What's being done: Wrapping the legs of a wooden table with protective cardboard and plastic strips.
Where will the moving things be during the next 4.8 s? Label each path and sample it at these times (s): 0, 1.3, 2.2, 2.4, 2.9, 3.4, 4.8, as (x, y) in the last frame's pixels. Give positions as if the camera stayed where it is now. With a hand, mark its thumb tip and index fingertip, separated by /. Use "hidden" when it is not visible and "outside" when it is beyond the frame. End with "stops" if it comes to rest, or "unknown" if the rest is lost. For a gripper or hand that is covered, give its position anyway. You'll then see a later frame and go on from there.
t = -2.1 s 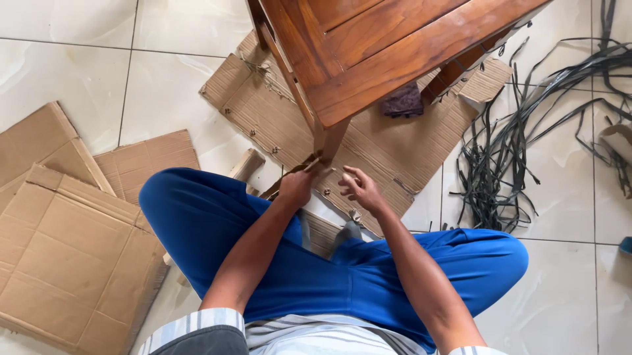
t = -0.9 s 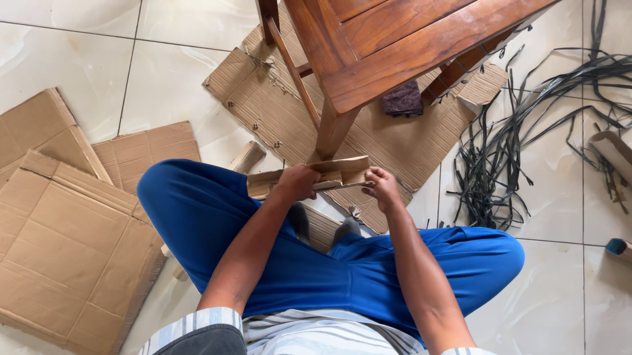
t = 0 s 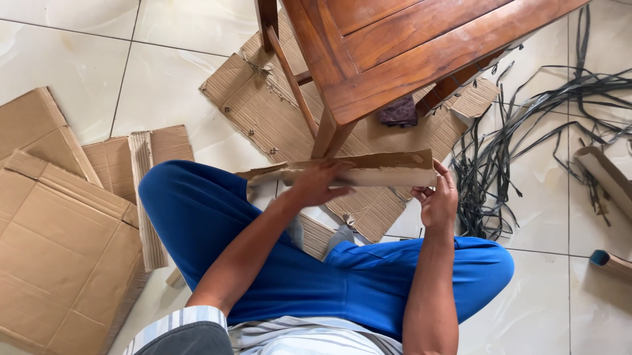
folded cardboard sleeve: (363, 170) (327, 144) (334, 144) (336, 145) (332, 141) (352, 147) (342, 165)
left hand: (347, 188)/(348, 168) (309, 126)/(314, 115) (351, 147)/(333, 117) (359, 147)/(335, 114) (360, 148)/(343, 106) (376, 151)/(358, 125) (364, 205)/(355, 200)
right hand: (436, 176)/(434, 160) (341, 150)/(365, 129) (359, 149)/(373, 131) (334, 157)/(355, 134) (328, 154)/(344, 135) (351, 164)/(355, 146) (417, 219)/(421, 219)

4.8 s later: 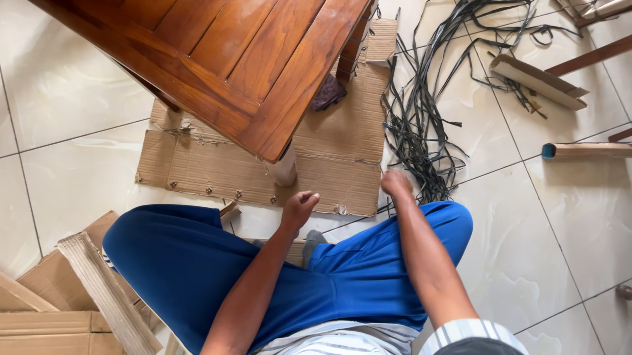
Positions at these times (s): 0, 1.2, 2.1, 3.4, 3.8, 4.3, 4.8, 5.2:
folded cardboard sleeve: (283, 167) (283, 167) (283, 167) (291, 153) (285, 153) (279, 160) stops
short black plastic strip: hidden hidden (312, 200) (302, 154) (287, 148) (269, 141) (250, 143) (262, 156)
left hand: (321, 197)/(312, 194) (322, 206)/(316, 201) (314, 192)/(321, 197) (305, 155)/(266, 129) (304, 156)/(269, 124) (263, 128)/(264, 112) (262, 139)/(264, 139) (276, 155)/(273, 151)
right hand: (382, 180)/(386, 177) (391, 179)/(398, 165) (317, 235)/(318, 239) (306, 146)/(300, 135) (280, 160)/(286, 127) (282, 154)/(285, 127) (285, 151)/(286, 130) (279, 153)/(298, 137)

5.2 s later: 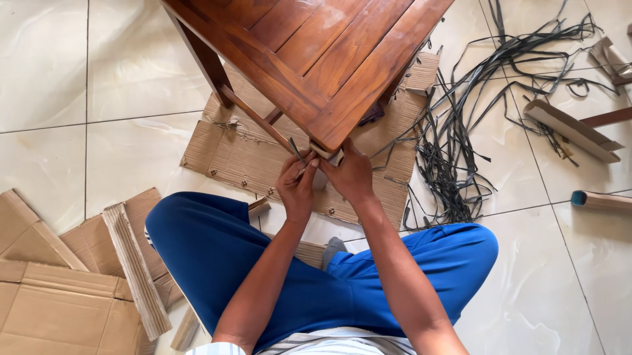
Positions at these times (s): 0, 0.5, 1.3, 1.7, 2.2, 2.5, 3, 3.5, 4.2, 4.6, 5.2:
folded cardboard sleeve: (323, 164) (310, 159) stops
short black plastic strip: (302, 158) (314, 164) (326, 165) (329, 167) (326, 170) (323, 172) (321, 173) (327, 170) (323, 167) stops
left hand: (316, 159)/(314, 155) (318, 165)/(315, 169) (327, 168)/(324, 171) (329, 167)/(326, 170) (329, 175)/(327, 174) (327, 179)/(325, 177) (325, 183)/(318, 172) (325, 179)/(327, 178) (298, 157)/(319, 161) (314, 164)/(315, 162) (323, 172)/(323, 167)
right hand: (318, 157)/(337, 146) (343, 165)/(339, 165) (343, 160)/(339, 160) (339, 177)/(335, 177) (328, 190)/(324, 191) (328, 168)/(329, 169) (324, 166)/(324, 170) (336, 174)/(330, 169) (328, 171)/(329, 171) (328, 167)/(328, 165) (332, 174)/(328, 170)

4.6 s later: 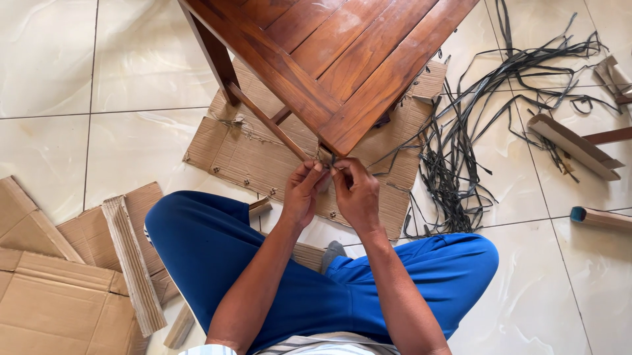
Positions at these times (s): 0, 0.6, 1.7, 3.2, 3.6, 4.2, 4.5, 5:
left hand: (319, 166)/(320, 165) (328, 174)/(328, 169) (317, 181)/(331, 169) (324, 166)/(333, 161) (324, 161)/(328, 161) stops
right hand: (334, 170)/(334, 168) (337, 176)/(333, 172) (352, 159)/(351, 156) (335, 167)/(332, 160) (333, 168)/(332, 161) stops

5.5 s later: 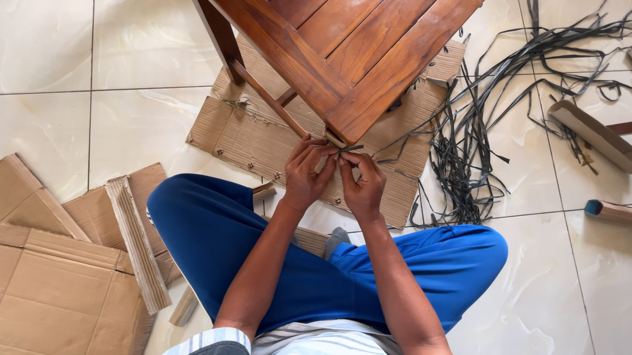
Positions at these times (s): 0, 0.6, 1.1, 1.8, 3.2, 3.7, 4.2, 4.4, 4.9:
short black plastic strip: hidden hidden hidden hidden hidden hidden (414, 199) (398, 190) (355, 200)
left hand: (336, 151)/(336, 151) (334, 148)/(337, 147) (335, 146)/(337, 146) (344, 148)/(338, 150) (338, 233)/(334, 232) (342, 226)/(339, 224) (345, 225)/(343, 222) (347, 220)/(346, 216) (357, 209)/(359, 210)
right hand: (342, 158)/(342, 155) (348, 159)/(349, 157) (350, 165)/(350, 163) (351, 173)/(351, 175) (372, 210)/(371, 210) (416, 211)/(419, 210) (414, 213)/(417, 212) (396, 202)/(396, 201) (365, 194)/(357, 184)

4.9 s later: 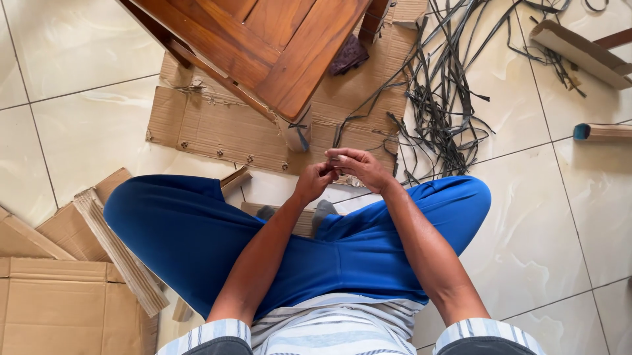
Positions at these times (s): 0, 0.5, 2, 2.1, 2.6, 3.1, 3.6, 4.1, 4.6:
short black plastic strip: (332, 165) (323, 160) (318, 140) (316, 132) (302, 149) (303, 146) (303, 150) (301, 146) (295, 141)
left hand: (337, 173)/(339, 173) (314, 154)/(315, 158) (281, 133)/(283, 133) (288, 134)/(289, 136) (300, 139)/(299, 139) (305, 143)/(303, 142) (308, 154)/(307, 146) (302, 155)/(302, 149) (278, 131)/(292, 139)
right hand: (340, 157)/(330, 148) (332, 163)/(333, 165) (325, 121)/(321, 123) (320, 130)/(318, 132) (303, 145)/(303, 149) (315, 151)/(313, 148) (296, 140)/(299, 139) (306, 146)/(295, 139) (300, 143)/(296, 140)

